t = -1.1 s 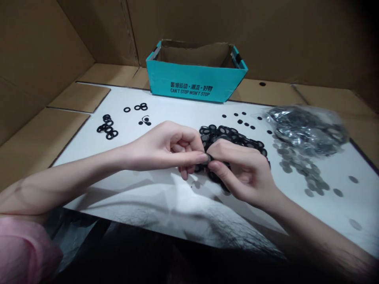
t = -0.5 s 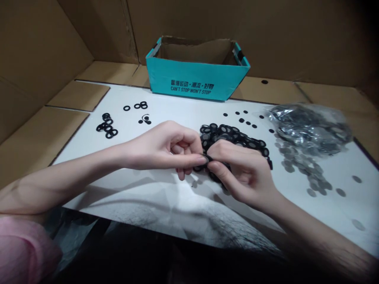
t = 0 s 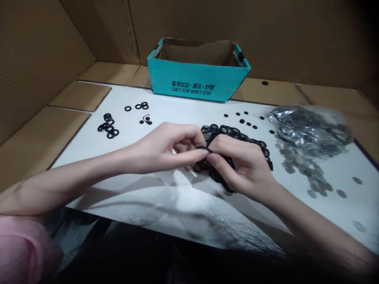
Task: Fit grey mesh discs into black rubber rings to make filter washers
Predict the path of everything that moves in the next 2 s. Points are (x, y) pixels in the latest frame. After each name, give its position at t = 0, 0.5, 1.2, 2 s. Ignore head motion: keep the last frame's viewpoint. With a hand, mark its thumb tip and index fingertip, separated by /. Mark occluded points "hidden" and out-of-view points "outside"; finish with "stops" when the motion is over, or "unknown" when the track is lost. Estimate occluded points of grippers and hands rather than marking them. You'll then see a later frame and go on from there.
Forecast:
black rubber ring with mesh disc: (204, 151) (197, 159) (197, 157) (203, 148)
left hand: (205, 156)/(200, 157) (195, 165)/(190, 164) (194, 165)/(191, 163) (202, 154)/(197, 157)
right hand: (207, 155)/(212, 169) (202, 161)/(204, 173) (202, 158)/(203, 172) (207, 154)/(207, 165)

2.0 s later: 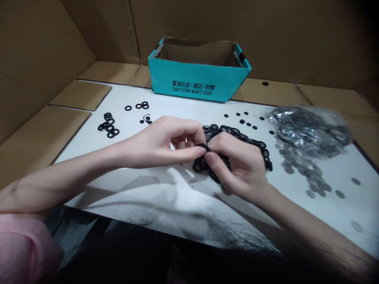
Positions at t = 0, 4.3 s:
black rubber ring: (108, 116) (118, 111)
left hand: (202, 154)/(197, 156) (124, 106)/(118, 102)
right hand: (207, 154)/(207, 165) (300, 149)/(301, 146)

